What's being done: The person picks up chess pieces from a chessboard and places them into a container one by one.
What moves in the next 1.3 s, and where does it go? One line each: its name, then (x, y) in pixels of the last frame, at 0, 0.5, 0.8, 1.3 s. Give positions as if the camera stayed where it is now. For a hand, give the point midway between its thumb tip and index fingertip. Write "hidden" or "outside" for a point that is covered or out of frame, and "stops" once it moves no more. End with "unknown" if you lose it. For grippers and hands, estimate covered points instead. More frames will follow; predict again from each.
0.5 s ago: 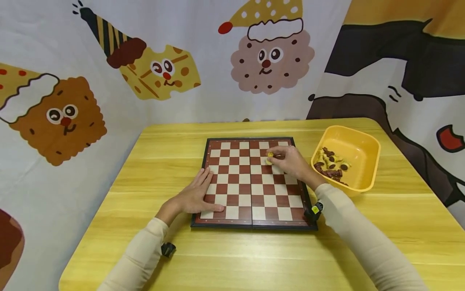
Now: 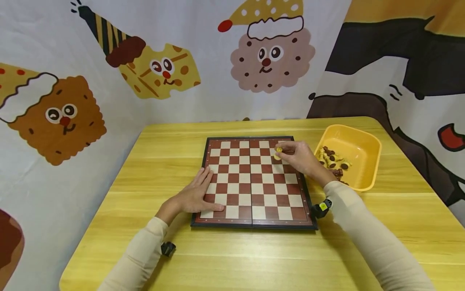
yellow chess piece: (278, 154) (286, 149) (294, 150) (307, 147)
right hand: (277, 151) (286, 147) (294, 146) (307, 145)

